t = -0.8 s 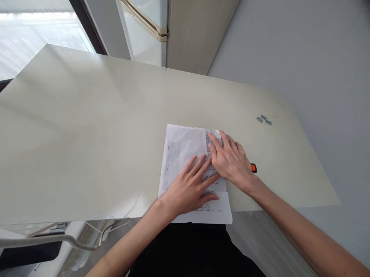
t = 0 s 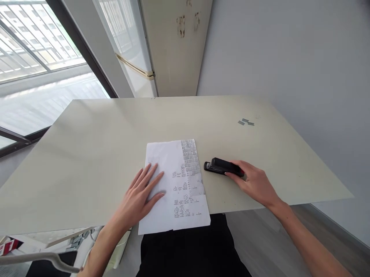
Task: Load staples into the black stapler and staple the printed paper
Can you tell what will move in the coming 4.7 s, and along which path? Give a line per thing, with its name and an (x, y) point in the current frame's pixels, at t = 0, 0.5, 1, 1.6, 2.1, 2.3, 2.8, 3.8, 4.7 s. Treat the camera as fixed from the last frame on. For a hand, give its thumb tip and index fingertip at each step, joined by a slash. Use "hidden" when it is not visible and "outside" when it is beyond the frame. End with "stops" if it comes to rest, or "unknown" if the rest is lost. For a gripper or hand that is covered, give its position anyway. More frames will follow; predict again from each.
black stapler: (224, 167) (272, 164) (263, 150) (195, 149) (193, 150) (195, 150) (181, 165) (181, 142) (159, 116)
printed white paper: (173, 185) (220, 169) (256, 161) (260, 164) stops
left hand: (163, 193)/(166, 171) (208, 174)/(212, 157) (240, 162)/(240, 149) (167, 146)/(172, 148) (161, 144)/(166, 145) (159, 143)/(163, 142) (156, 143)/(162, 138) (150, 148)/(157, 145) (154, 140)/(169, 139)
right hand: (228, 172)/(226, 164) (275, 170)/(273, 163) (265, 156)/(264, 150) (196, 152)/(194, 147) (207, 141)/(201, 144) (199, 149)/(197, 146) (184, 160)/(183, 167) (184, 144)/(187, 139) (172, 152)/(171, 151)

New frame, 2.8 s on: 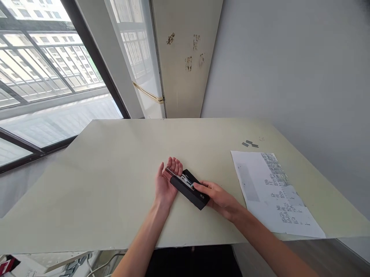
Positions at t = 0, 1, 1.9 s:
black stapler: (190, 189) (189, 164) (170, 139)
left hand: (166, 163)/(172, 160) (160, 169)/(167, 166) (165, 161)/(178, 160)
right hand: (192, 183)/(191, 189) (192, 165)/(195, 160) (180, 173)/(180, 172)

